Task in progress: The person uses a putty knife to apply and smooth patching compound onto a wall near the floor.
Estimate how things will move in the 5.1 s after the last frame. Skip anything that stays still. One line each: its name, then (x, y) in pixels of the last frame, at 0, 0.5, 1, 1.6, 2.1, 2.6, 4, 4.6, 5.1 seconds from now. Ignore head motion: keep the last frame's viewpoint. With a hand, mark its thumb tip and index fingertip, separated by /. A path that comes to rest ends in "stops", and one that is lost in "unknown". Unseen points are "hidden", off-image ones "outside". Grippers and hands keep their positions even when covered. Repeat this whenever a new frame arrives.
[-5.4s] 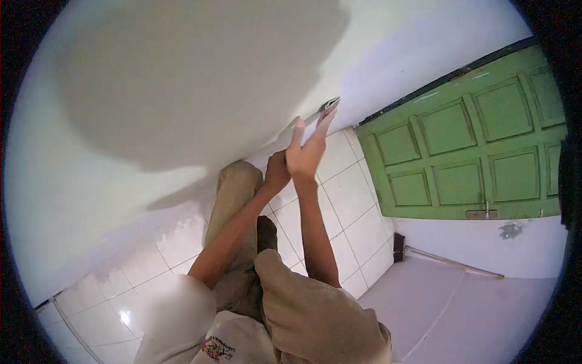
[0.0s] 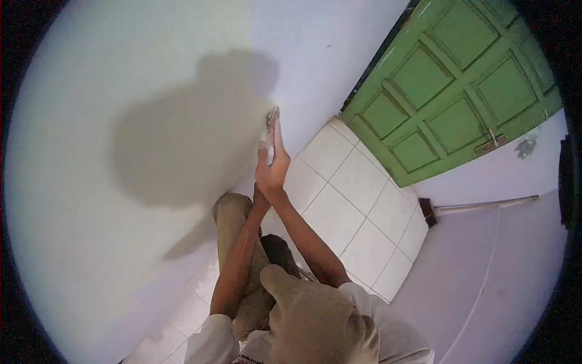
flat reddish-brown sandpaper piece: (272, 118) (283, 118) (285, 126) (288, 157) (281, 162) (275, 168) (287, 169) (284, 168) (276, 174)
narrow folded brown sandpaper piece: hidden hidden (270, 177) (266, 171) (256, 174) (242, 189) (261, 183) (264, 178) (254, 177)
right hand: (262, 139)/(283, 117) (266, 128)/(290, 114) (296, 141)/(295, 132) (299, 155)/(296, 152) (289, 211)/(281, 214) (295, 228)/(298, 224) (289, 167)/(284, 165) (291, 170)/(297, 161) (283, 194)/(280, 174)

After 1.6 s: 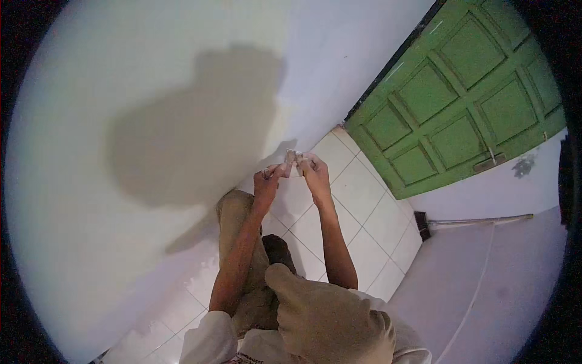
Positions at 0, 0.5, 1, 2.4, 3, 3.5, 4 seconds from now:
flat reddish-brown sandpaper piece: (291, 161) (283, 165) (279, 170) (290, 173) (286, 172) (279, 177) (289, 176)
narrow folded brown sandpaper piece: (268, 173) (259, 175) (246, 189) (263, 184) (266, 180) (257, 177) (261, 179)
left hand: (283, 166)/(284, 171) (276, 170)/(277, 168) (279, 174)/(283, 172) (280, 176)/(280, 177) (278, 175)/(277, 177) (273, 174)/(272, 181) (279, 173)/(279, 174)
right hand: (301, 159)/(298, 157) (287, 213)/(278, 216) (290, 231)/(293, 227) (292, 171)/(287, 168) (293, 174)/(300, 165) (284, 197)/(282, 177) (295, 181)/(296, 174)

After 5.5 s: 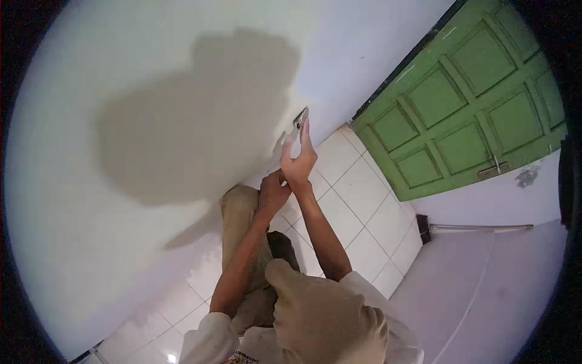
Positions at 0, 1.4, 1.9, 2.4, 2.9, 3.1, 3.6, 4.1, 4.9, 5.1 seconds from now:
flat reddish-brown sandpaper piece: (301, 118) (306, 117) (300, 123) (292, 122) (301, 120) (301, 122) (294, 116) (289, 119) (303, 122) (302, 124)
right hand: (291, 136)/(309, 119) (308, 128)/(313, 118) (302, 131)/(306, 122) (299, 132)/(302, 122) (301, 130)/(306, 122) (300, 129)/(303, 121) (298, 127)/(302, 118) (295, 129)/(298, 121) (306, 127)/(309, 120) (303, 128)/(305, 123)

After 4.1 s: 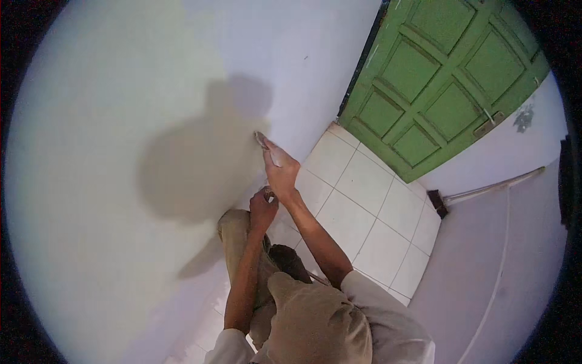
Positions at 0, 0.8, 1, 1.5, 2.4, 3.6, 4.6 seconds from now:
flat reddish-brown sandpaper piece: (260, 139) (276, 138) (276, 140) (271, 136) (269, 128) (269, 129) (279, 99)
right hand: (269, 148)/(270, 139) (279, 142)/(281, 134) (277, 144)/(279, 138) (280, 142)/(279, 134) (276, 131)/(273, 124) (273, 134)/(276, 125) (283, 103)/(285, 94)

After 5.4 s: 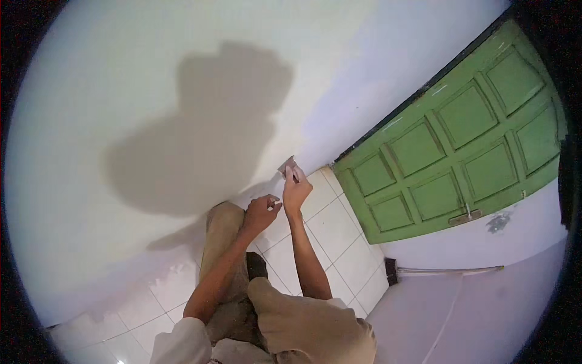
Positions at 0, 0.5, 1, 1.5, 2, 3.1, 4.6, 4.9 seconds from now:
flat reddish-brown sandpaper piece: (287, 167) (292, 158) (308, 149) (302, 152) (302, 154) (299, 157) (323, 149) (281, 185)
narrow folded brown sandpaper piece: (273, 204) (271, 205) (268, 206) (264, 212) (269, 210) stops
left hand: (280, 205)/(277, 200) (278, 206)/(274, 201) (275, 210)/(272, 205) (271, 213)/(267, 208) (276, 211)/(273, 206) stops
right hand: (291, 165)/(295, 162) (295, 160)/(296, 157) (310, 149)/(313, 149) (302, 152)/(305, 150) (304, 153)/(305, 154) (300, 158)/(304, 155) (323, 153)/(325, 154) (281, 185)/(284, 184)

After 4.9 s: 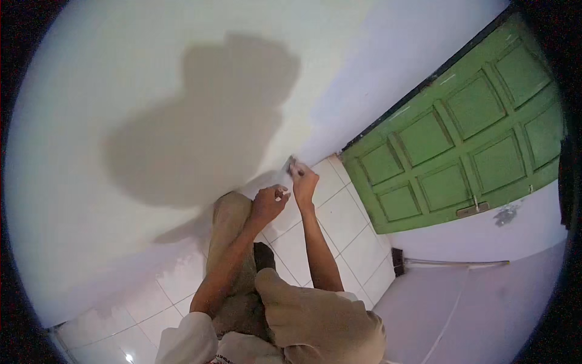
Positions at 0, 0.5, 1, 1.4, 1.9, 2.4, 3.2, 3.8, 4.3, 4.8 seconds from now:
flat reddish-brown sandpaper piece: (293, 167) (308, 137) (313, 126) (303, 161) (286, 182) (295, 150) (282, 179) (291, 164) (297, 138) (298, 149)
narrow folded brown sandpaper piece: (281, 194) (277, 196) (274, 197) (280, 196) (281, 195) (273, 194) (273, 190) (274, 191) (267, 193) (263, 192)
left hand: (288, 195)/(284, 190) (285, 197)/(281, 192) (282, 198)/(278, 193) (288, 196)/(285, 192) (289, 197)/(285, 192) (280, 194)/(277, 192) (281, 190)/(276, 191) (283, 191)/(278, 191) (275, 193)/(270, 194) (275, 192)/(269, 193)
right hand: (293, 166)/(296, 165) (309, 142)/(313, 137) (316, 130)/(319, 124) (302, 161)/(307, 158) (286, 176)/(287, 176) (296, 154)/(298, 151) (284, 175)/(286, 174) (288, 166)/(291, 166) (299, 147)/(301, 145) (299, 156)/(302, 154)

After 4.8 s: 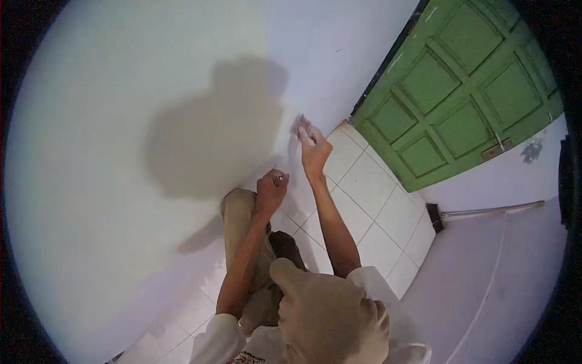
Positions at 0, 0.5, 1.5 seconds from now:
flat reddish-brown sandpaper piece: (301, 126) (296, 190) (312, 160)
narrow folded brown sandpaper piece: (277, 178) (278, 172) (299, 172)
left hand: (290, 176)/(284, 179) (283, 169)/(278, 167) (297, 169)/(296, 164)
right hand: (304, 132)/(307, 129) (292, 189)/(294, 188) (312, 163)/(312, 154)

